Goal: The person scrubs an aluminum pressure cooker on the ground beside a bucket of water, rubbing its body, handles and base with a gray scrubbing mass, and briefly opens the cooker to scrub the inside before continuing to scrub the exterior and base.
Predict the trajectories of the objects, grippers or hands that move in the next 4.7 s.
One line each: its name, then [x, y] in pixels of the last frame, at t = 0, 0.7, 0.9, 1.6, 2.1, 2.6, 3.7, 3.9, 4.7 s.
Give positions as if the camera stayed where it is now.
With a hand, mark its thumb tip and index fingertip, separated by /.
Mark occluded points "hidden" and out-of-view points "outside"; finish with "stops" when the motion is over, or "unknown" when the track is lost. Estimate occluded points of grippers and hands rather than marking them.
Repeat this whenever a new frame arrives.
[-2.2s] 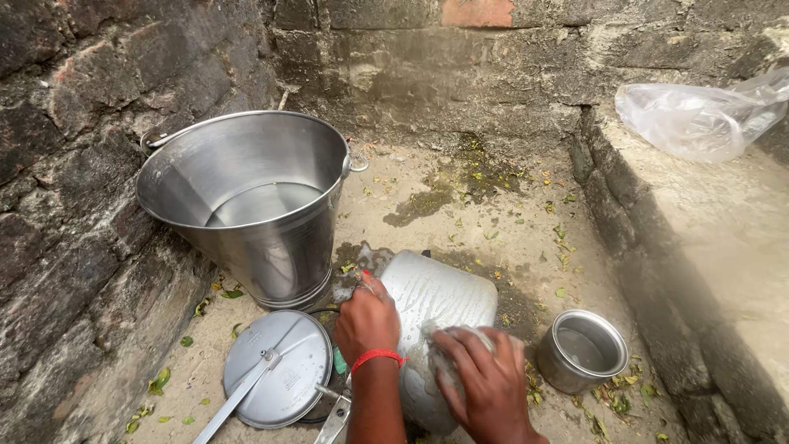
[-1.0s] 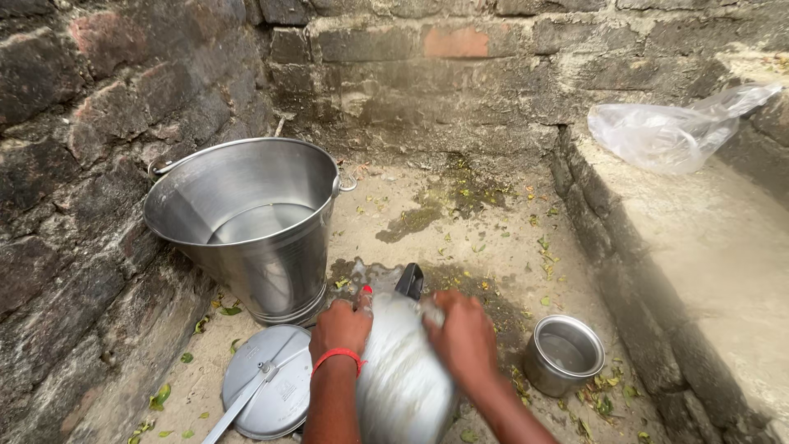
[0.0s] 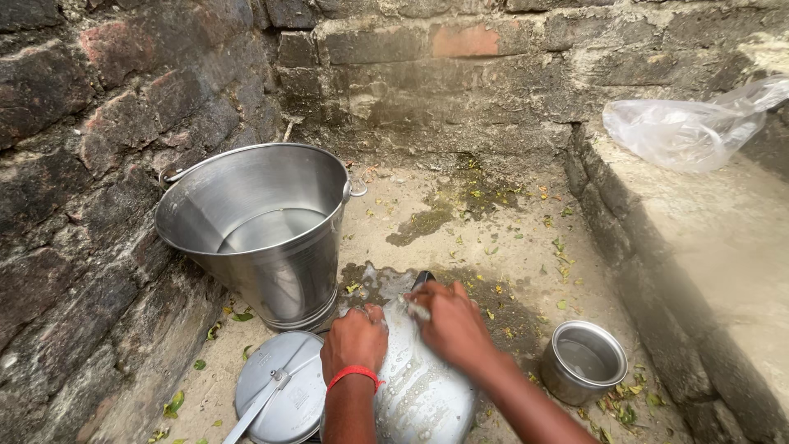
gray scrubbing mass: [419, 308] [425, 313] [424, 334] [410, 320] [426, 325] [406, 337] [435, 328] [412, 337] [418, 306]
right hand: [410, 314]/[408, 301] [432, 323]/[411, 304] [420, 340]/[411, 320] [408, 336]/[410, 315] [422, 331]/[423, 311] [408, 357]/[406, 336] [430, 334]/[437, 322] [406, 349]/[413, 333] [412, 310]/[411, 300]

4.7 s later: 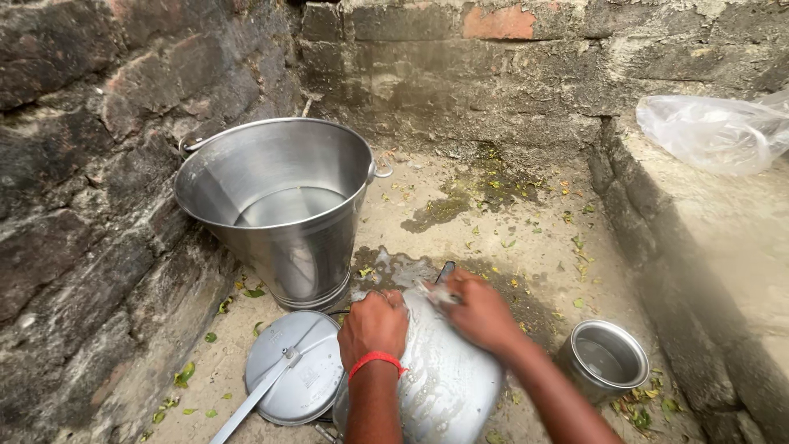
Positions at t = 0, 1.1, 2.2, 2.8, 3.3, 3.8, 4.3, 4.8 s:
aluminum pressure cooker: [429, 370] [427, 373] [423, 374] [429, 376] [461, 376] [478, 353] [478, 349] [499, 360]
gray scrubbing mass: [440, 295] [457, 392] [435, 335] [445, 323] [507, 302] [534, 298] [522, 290] [542, 290]
left hand: [391, 291]/[386, 315] [389, 293]/[386, 317] [389, 291]/[385, 315] [390, 288]/[389, 313] [436, 276]/[419, 292] [457, 259]/[447, 279] [463, 257]/[451, 285] [495, 279]/[480, 310]
right hand: [434, 299]/[433, 288] [449, 397]/[456, 380] [438, 350]/[437, 322] [442, 325]/[450, 312] [500, 311]/[508, 300] [525, 301]/[534, 294] [515, 292]/[522, 268] [538, 294]/[539, 286]

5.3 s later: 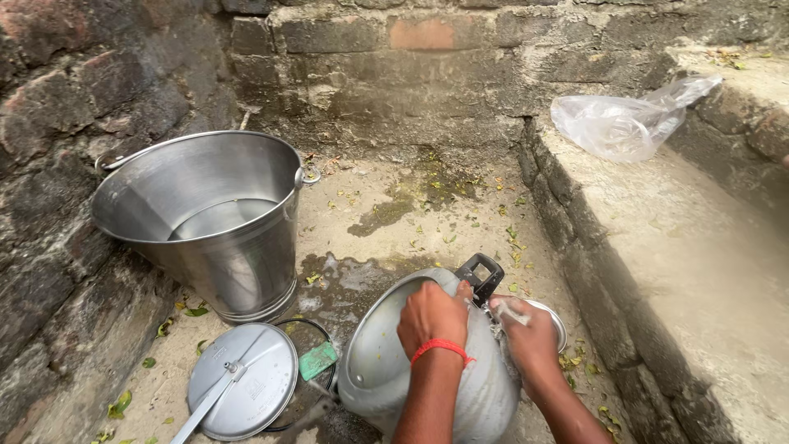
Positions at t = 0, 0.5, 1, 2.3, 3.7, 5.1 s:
aluminum pressure cooker: [432, 360] [427, 345] [464, 322] [387, 310] [398, 318] [394, 319]
gray scrubbing mass: [509, 313] [549, 321] [577, 312] [516, 330] [473, 334] [483, 368]
left hand: [467, 287]/[444, 309] [476, 291]/[444, 299] [502, 301]/[485, 288] [393, 354]/[403, 330] [414, 380]/[431, 353] [410, 386]/[427, 358]
right hand: [501, 314]/[491, 306] [569, 291]/[545, 285] [601, 285]/[580, 280] [531, 299]/[512, 300] [469, 316]/[481, 326] [482, 336]/[470, 351]

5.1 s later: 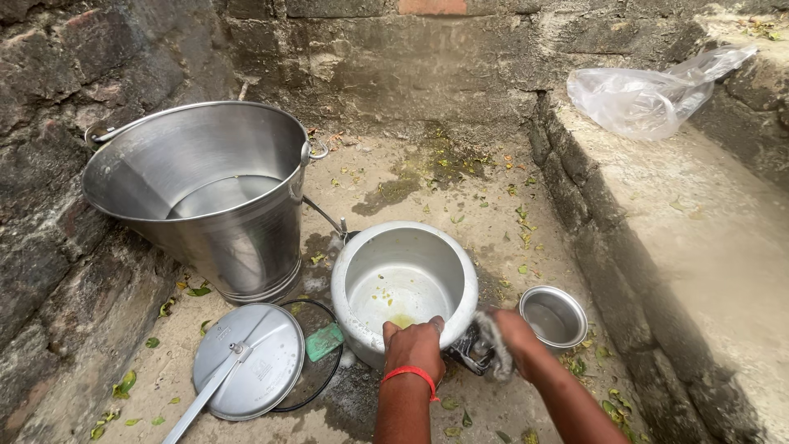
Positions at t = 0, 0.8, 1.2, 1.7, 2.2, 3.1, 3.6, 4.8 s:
aluminum pressure cooker: [404, 294] [403, 293] [401, 295] [407, 292] [413, 291] [413, 291] [414, 290] [426, 301]
gray scrubbing mass: [493, 343] [482, 398] [502, 387] [452, 297] [473, 299] [478, 301] [460, 237] [505, 289]
left hand: [421, 361]/[438, 333] [415, 360]/[431, 336] [414, 360]/[434, 334] [419, 355]/[427, 352] [417, 357]/[431, 351] [410, 360]/[424, 352] [406, 352]/[418, 351] [488, 336]/[480, 317]
right hand: [492, 311]/[480, 325] [483, 367]/[467, 366] [488, 349]/[494, 387] [447, 297]/[449, 281] [476, 296]/[470, 283] [450, 291]/[499, 264] [458, 255]/[472, 220] [486, 284]/[508, 282]

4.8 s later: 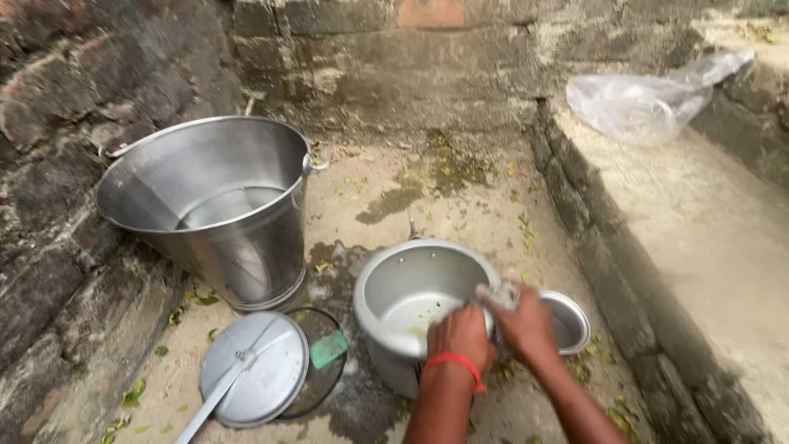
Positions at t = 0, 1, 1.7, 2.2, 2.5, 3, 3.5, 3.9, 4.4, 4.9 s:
aluminum pressure cooker: [423, 312] [443, 338] [446, 338] [448, 340] [437, 341] [436, 345] [431, 352] [437, 346] [434, 344] [445, 344]
gray scrubbing mass: [501, 298] [428, 352] [415, 329] [422, 331] [464, 408] [442, 276] [425, 315] [436, 259] [440, 260] [445, 261]
left hand: [484, 345]/[476, 326] [397, 284]/[388, 302] [399, 277]/[392, 303] [403, 277]/[398, 302] [387, 283]/[386, 315] [392, 281]/[387, 310] [385, 273]/[388, 310] [393, 279]/[393, 324] [395, 273]/[396, 319] [412, 269]/[405, 313]
right hand: [482, 294]/[504, 292] [427, 365]/[409, 344] [410, 351]/[403, 322] [425, 355]/[410, 333] [459, 429]/[432, 419] [428, 282]/[435, 259] [423, 333]/[420, 305] [432, 264]/[438, 253] [437, 271]/[431, 256] [438, 267]/[437, 254]

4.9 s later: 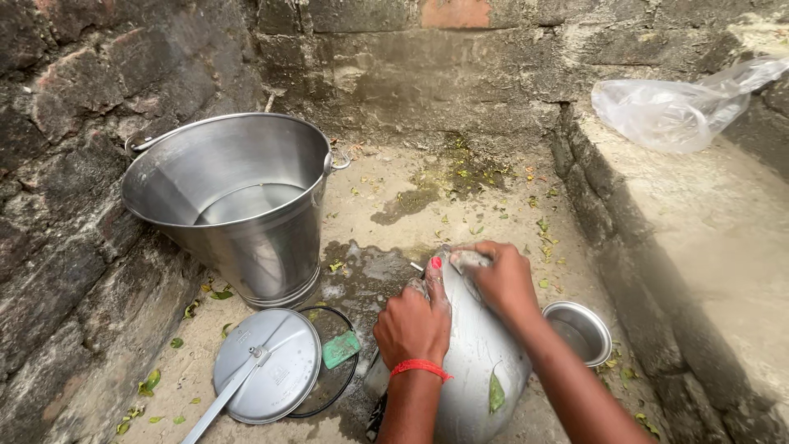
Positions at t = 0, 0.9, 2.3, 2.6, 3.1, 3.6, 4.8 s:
aluminum pressure cooker: [465, 345] [461, 346] [471, 349] [466, 345] [468, 345] [461, 346] [449, 350]
gray scrubbing mass: [467, 259] [466, 335] [481, 283] [481, 304] [484, 299] [477, 270] [458, 308]
left hand: [434, 266]/[424, 310] [433, 268]/[428, 309] [450, 270]/[444, 313] [443, 271]/[433, 307] [449, 259]/[433, 295] [434, 267]/[419, 299] [419, 273]/[403, 311]
right hand: [461, 265]/[460, 252] [460, 346]/[461, 314] [476, 284]/[479, 263] [471, 306]/[474, 285] [475, 303]/[483, 283] [470, 273]/[475, 258] [453, 312]/[458, 283]

